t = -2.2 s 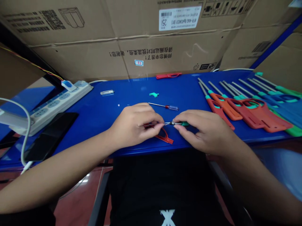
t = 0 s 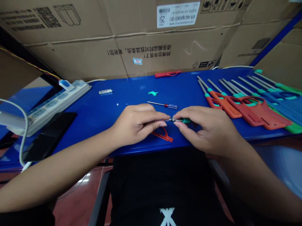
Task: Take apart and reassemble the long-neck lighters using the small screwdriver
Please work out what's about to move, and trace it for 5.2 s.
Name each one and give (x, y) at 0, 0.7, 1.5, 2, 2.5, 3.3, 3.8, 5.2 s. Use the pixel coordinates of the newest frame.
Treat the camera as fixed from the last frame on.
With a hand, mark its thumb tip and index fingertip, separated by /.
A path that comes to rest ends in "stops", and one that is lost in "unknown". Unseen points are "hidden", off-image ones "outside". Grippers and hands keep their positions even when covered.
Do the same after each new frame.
metal lighter neck with green collar and wires: (184, 121) (180, 122) (181, 126) (181, 129) (180, 131) (177, 130) (177, 133) (180, 134)
left hand: (166, 125)/(170, 119) (162, 124)/(170, 121) (165, 128)/(165, 125) (165, 132)/(166, 132) (162, 132)/(166, 135) (155, 134)/(166, 130) (157, 134)/(166, 135) (160, 135)/(166, 134)
right hand: (179, 124)/(175, 121) (174, 125)/(170, 122) (173, 126)/(169, 130) (172, 129)/(168, 131) (172, 131)/(168, 133) (170, 130)/(165, 133) (171, 134)/(166, 136) (174, 133)/(170, 134)

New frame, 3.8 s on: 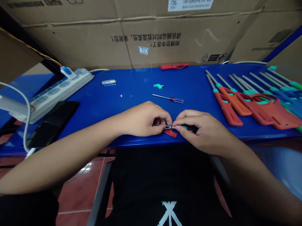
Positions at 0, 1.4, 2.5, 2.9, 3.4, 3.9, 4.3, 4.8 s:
open red lighter casing half with inner parts: (165, 131) (163, 125) (167, 124) (166, 124) (166, 125) (168, 124) stops
left hand: (162, 127)/(172, 129) (166, 128)/(171, 127) (169, 126)/(172, 129) (171, 129)/(174, 127) (173, 129)/(175, 128) (173, 129)/(181, 126) (173, 129)/(178, 124) (175, 127)/(178, 122)
right hand: (178, 128)/(172, 130) (180, 127)/(175, 128) (181, 125)/(180, 126) (179, 127)/(179, 126) (181, 127)/(181, 126) (183, 127)/(181, 126) (186, 127)/(179, 124) (185, 124)/(178, 122)

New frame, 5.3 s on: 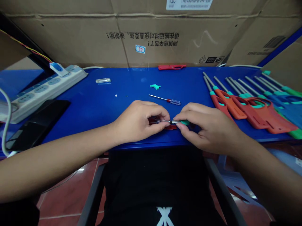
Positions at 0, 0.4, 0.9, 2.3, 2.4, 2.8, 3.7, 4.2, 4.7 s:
metal lighter neck with green collar and wires: (183, 122) (185, 123) (182, 126) (183, 122) (183, 122) (189, 127) (184, 131) (183, 128) (183, 127)
open red lighter casing half with inner parts: (164, 127) (164, 127) (164, 127) (164, 127) (164, 127) (164, 127) (158, 128) stops
left hand: (168, 124)/(169, 123) (169, 126)/(173, 126) (171, 130)/(177, 126) (170, 123)/(177, 120) (171, 124)/(177, 120) (174, 136)/(179, 125) (169, 135)/(171, 127) (165, 130)/(170, 128) (166, 128)/(170, 126)
right hand: (181, 126)/(173, 123) (181, 125)/(174, 125) (179, 125)/(174, 127) (177, 123)/(175, 132) (178, 122)/(174, 129) (182, 127)/(177, 127) (176, 130)/(174, 131) (177, 127)/(178, 129) (178, 127)/(176, 127)

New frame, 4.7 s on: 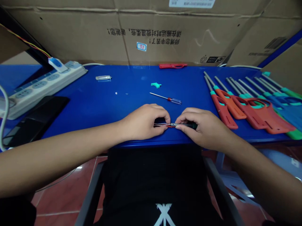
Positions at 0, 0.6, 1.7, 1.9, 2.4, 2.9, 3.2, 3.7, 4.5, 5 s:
open red lighter casing half with inner parts: (159, 125) (161, 125) (169, 128) (169, 128) (169, 128) (169, 128) (162, 128) (159, 127) (160, 127) (163, 129)
left hand: (167, 127)/(171, 125) (167, 128)/(171, 125) (172, 124)/(175, 124) (172, 126)/(177, 125) (170, 127)/(176, 126) (164, 131)/(171, 125) (165, 131)/(170, 126) (165, 132)/(169, 126) (164, 126)/(167, 127) (169, 126)/(172, 125)
right hand: (178, 126)/(177, 126) (176, 125)/(176, 127) (180, 122)/(179, 129) (180, 122)/(180, 132) (179, 123)/(174, 127) (177, 126)/(171, 127) (175, 127)/(169, 127) (175, 127)/(170, 128) (172, 123)/(168, 127) (175, 123)/(171, 127)

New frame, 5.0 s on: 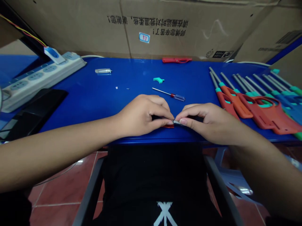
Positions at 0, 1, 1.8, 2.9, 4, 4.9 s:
open red lighter casing half with inner parts: (166, 126) (166, 126) (166, 126) (160, 122) (149, 121) (147, 124)
left hand: (173, 123)/(175, 123) (169, 120)/(175, 114) (169, 122)/(171, 125) (166, 126)/(171, 121) (147, 122)/(151, 120) (145, 122)/(151, 122)

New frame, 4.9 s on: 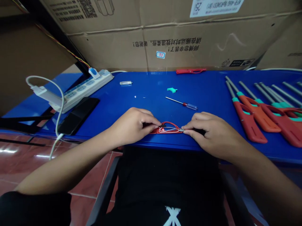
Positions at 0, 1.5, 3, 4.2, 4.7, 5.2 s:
left hand: (158, 127)/(163, 127) (154, 127)/(165, 132) (156, 136)/(163, 133) (156, 134)/(163, 135) (156, 137)/(164, 136) (161, 134)/(164, 136)
right hand: (186, 129)/(182, 131) (174, 133)/(171, 132) (175, 134)/(172, 135) (176, 134)/(173, 136) stops

